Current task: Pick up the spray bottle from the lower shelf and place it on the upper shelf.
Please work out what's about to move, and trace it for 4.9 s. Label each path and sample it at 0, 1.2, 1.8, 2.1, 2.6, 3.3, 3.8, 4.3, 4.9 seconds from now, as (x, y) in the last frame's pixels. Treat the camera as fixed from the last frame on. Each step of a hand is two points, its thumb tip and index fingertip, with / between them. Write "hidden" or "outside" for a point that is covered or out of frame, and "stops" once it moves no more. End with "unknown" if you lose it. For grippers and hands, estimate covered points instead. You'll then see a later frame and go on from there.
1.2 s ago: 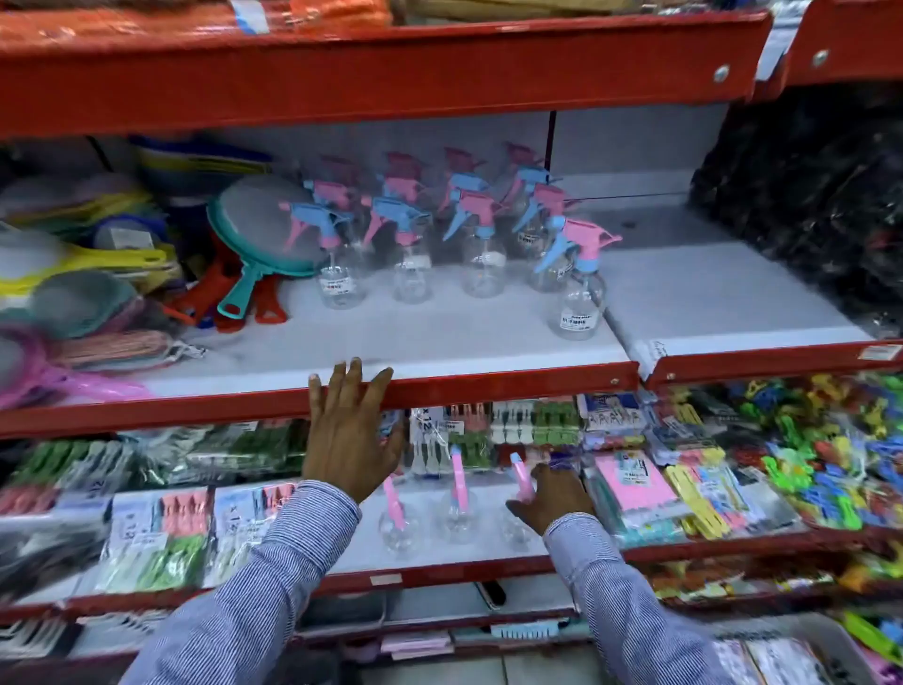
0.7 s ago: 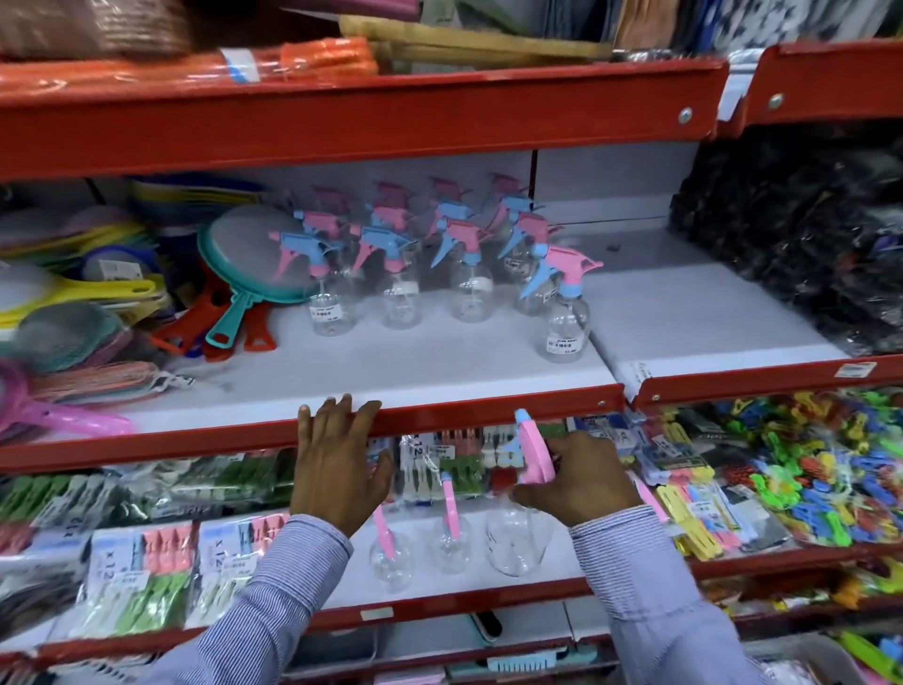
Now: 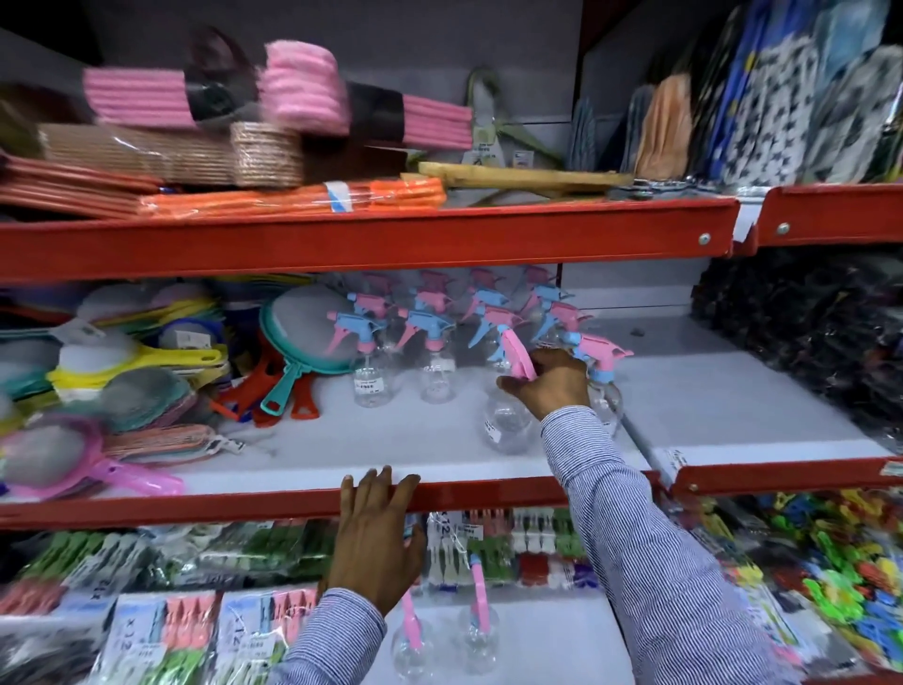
clear spray bottle with pink and blue trigger: (480, 621) (480, 621) (480, 609) (433, 447) (426, 399) (406, 399) stops
clear spray bottle with pink and blue trigger: (412, 638) (412, 638) (412, 638) (412, 638) (412, 638) (412, 638) (407, 615) (345, 448) (341, 402)
left hand: (415, 531)/(411, 483) (390, 530)/(382, 478) (379, 542)/(377, 487) (371, 514)/(370, 466) (381, 535)/(383, 481) (335, 510)/(325, 478) (310, 519)/(308, 492) (299, 499)/(294, 517) (294, 518)/(302, 500)
right hand: (498, 384)/(516, 373) (499, 556)/(509, 543) (473, 602)/(487, 594) (421, 440)/(450, 425) (418, 388)/(451, 353) (446, 463)/(452, 438) (390, 631)/(401, 614) (326, 437)/(355, 426) (334, 388)/(358, 351)

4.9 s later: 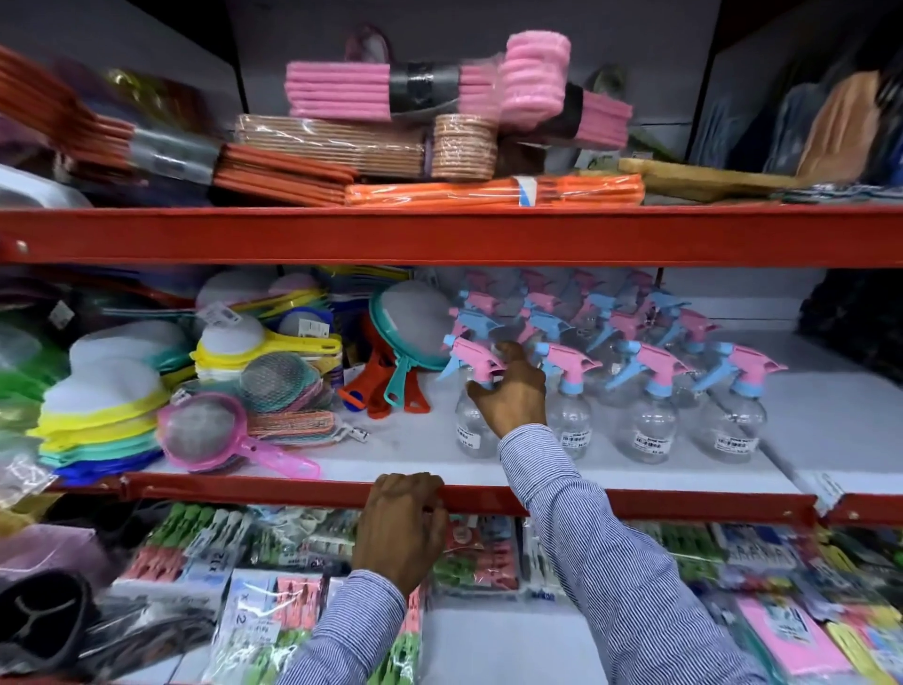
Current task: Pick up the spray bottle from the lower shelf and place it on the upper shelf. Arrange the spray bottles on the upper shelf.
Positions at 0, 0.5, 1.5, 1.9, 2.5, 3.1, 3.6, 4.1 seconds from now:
left hand: (439, 512)/(442, 494) (452, 478)/(441, 463) (491, 441)/(463, 405) (486, 432)/(453, 403) (571, 449)/(545, 415) (565, 449)/(537, 407) (655, 458)/(623, 414) (667, 457)/(635, 415)
right hand: (472, 384)/(493, 348) (485, 396)/(516, 335) (498, 441)/(506, 423) (524, 452)/(521, 433) (590, 444)/(593, 420) (578, 440)/(595, 423) (700, 451)/(698, 423) (682, 442)/(677, 417)

